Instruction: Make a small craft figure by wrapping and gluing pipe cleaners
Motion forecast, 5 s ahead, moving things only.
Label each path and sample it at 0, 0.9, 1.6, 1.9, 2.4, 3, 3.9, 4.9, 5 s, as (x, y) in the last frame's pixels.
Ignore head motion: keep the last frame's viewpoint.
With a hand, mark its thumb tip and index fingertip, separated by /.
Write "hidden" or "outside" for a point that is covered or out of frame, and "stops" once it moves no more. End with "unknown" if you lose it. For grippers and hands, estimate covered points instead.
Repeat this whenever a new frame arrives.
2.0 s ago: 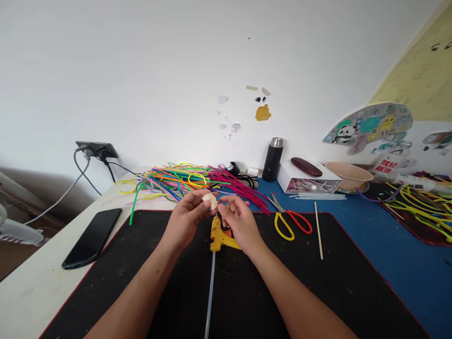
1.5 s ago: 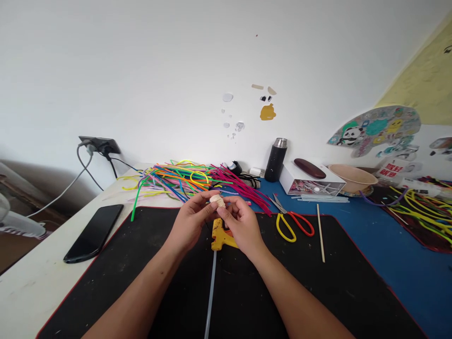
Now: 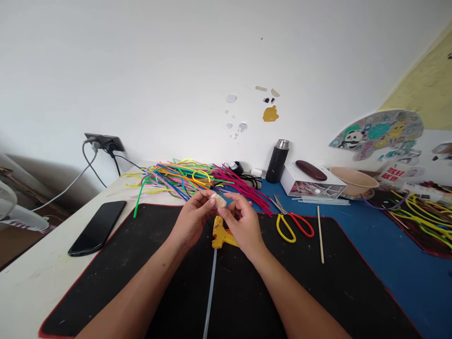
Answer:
cream pipe cleaner figure: (220, 202) (222, 205) (218, 200) (217, 201) (210, 197) (219, 200) stops
left hand: (217, 199)/(215, 197) (220, 200)/(218, 202) (216, 198)/(213, 198) (215, 197)/(212, 200) (207, 192)/(205, 194) (215, 198)/(215, 194) (219, 202)/(218, 193) (225, 207)/(219, 199) (224, 207)/(220, 199)
right hand: (220, 208)/(223, 198) (220, 209)/(220, 202) (222, 208)/(222, 201) (222, 210)/(219, 201) (213, 220)/(207, 216) (229, 198)/(232, 207) (221, 202)/(219, 199) (225, 202)/(225, 205) (226, 202)/(225, 205)

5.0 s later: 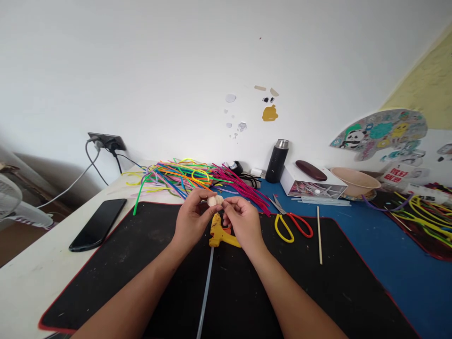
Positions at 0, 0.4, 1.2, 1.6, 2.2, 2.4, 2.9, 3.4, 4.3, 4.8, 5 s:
left hand: (221, 206)/(216, 197) (220, 204)/(216, 197) (220, 205)/(217, 197) (219, 203)/(219, 193) (219, 203)/(218, 193) (218, 203)/(217, 194) (218, 202)/(218, 193) (211, 196)/(215, 188) (214, 198)/(219, 191) (218, 203)/(221, 190) (221, 208)/(222, 191)

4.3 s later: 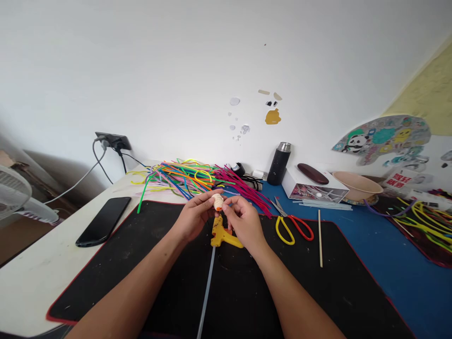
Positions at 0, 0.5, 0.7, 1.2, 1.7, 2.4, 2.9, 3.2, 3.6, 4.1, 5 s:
left hand: (217, 199)/(222, 192) (221, 204)/(224, 191) (223, 208)/(224, 192) (219, 203)/(220, 190) (221, 204)/(222, 192) (222, 204)/(222, 192) (223, 203)/(221, 189) (224, 203)/(221, 188) (224, 204)/(221, 190) (223, 206)/(221, 192) (220, 205)/(219, 192)
right hand: (222, 204)/(225, 207) (223, 206)/(225, 208) (223, 206)/(224, 208) (224, 204)/(225, 206) (223, 205)/(223, 208) (225, 205)/(224, 207) (227, 201)/(224, 200) (224, 204)/(220, 197) (221, 211)/(218, 197) (221, 214)/(218, 198) (217, 219)/(218, 201)

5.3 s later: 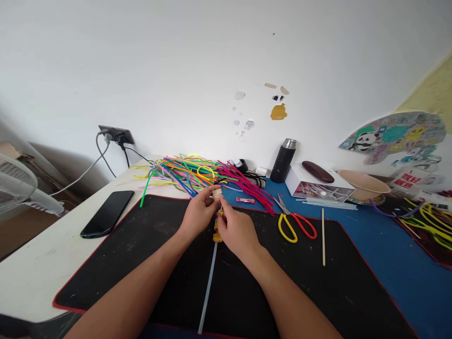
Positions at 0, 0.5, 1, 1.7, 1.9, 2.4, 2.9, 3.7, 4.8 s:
cream pipe cleaner figure: (217, 195) (216, 192) (217, 193) (222, 198) (223, 198) (223, 199) (223, 197) (225, 198) (225, 202)
left hand: (223, 201)/(222, 188) (222, 198)/(218, 186) (223, 199)/(220, 186) (225, 203)/(228, 191) (224, 205)/(231, 192) (224, 204)/(230, 194) (223, 204)/(230, 191) (228, 199)/(226, 198) (228, 201)/(226, 202)
right hand: (220, 215)/(220, 197) (221, 211)/(221, 194) (221, 210)/(219, 199) (225, 199)/(225, 193) (225, 200)/(223, 196) (224, 199)/(223, 197) (221, 201)/(219, 200) (222, 202)/(222, 204) (221, 206)/(222, 207)

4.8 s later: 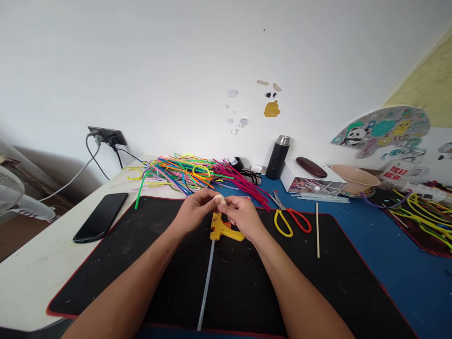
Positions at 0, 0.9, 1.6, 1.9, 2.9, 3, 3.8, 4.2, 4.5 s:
cream pipe cleaner figure: (221, 201) (220, 199) (218, 198) (218, 197) (213, 195) (212, 194) (220, 195) stops
left hand: (223, 199)/(222, 201) (224, 202)/(223, 198) (219, 196)/(221, 195) (219, 194)/(221, 194) (215, 190)/(215, 192) (213, 189)/(212, 191) (218, 198)/(215, 192) stops
right hand: (216, 205)/(218, 206) (217, 203)/(220, 204) (219, 199)/(219, 207) (222, 195)/(222, 208) (221, 195)/(219, 206) (221, 196)/(217, 202) (224, 196)/(222, 195) (223, 197)/(221, 190) (224, 196)/(224, 188)

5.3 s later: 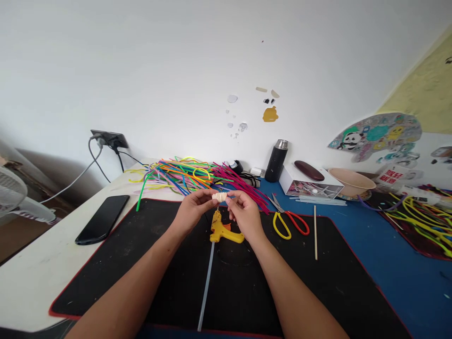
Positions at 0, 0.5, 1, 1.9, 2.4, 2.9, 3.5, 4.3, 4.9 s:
cream pipe cleaner figure: (220, 197) (218, 200) (219, 199) (219, 198) (230, 190) (233, 188) (228, 191) (224, 193) (221, 196)
left hand: (220, 201)/(217, 196) (217, 202)/(217, 196) (217, 202)/(217, 196) (219, 203)/(218, 196) (190, 176)/(191, 168) (177, 190)/(193, 175) (178, 182)/(192, 178) (179, 185)/(179, 185) (183, 186)/(189, 178)
right hand: (226, 197)/(227, 196) (223, 200)/(226, 199) (223, 200)/(226, 199) (221, 201)/(222, 199) (232, 192)/(231, 196) (236, 188)/(234, 193) (230, 191)/(229, 196) (226, 194)/(226, 199) (223, 197)/(223, 200)

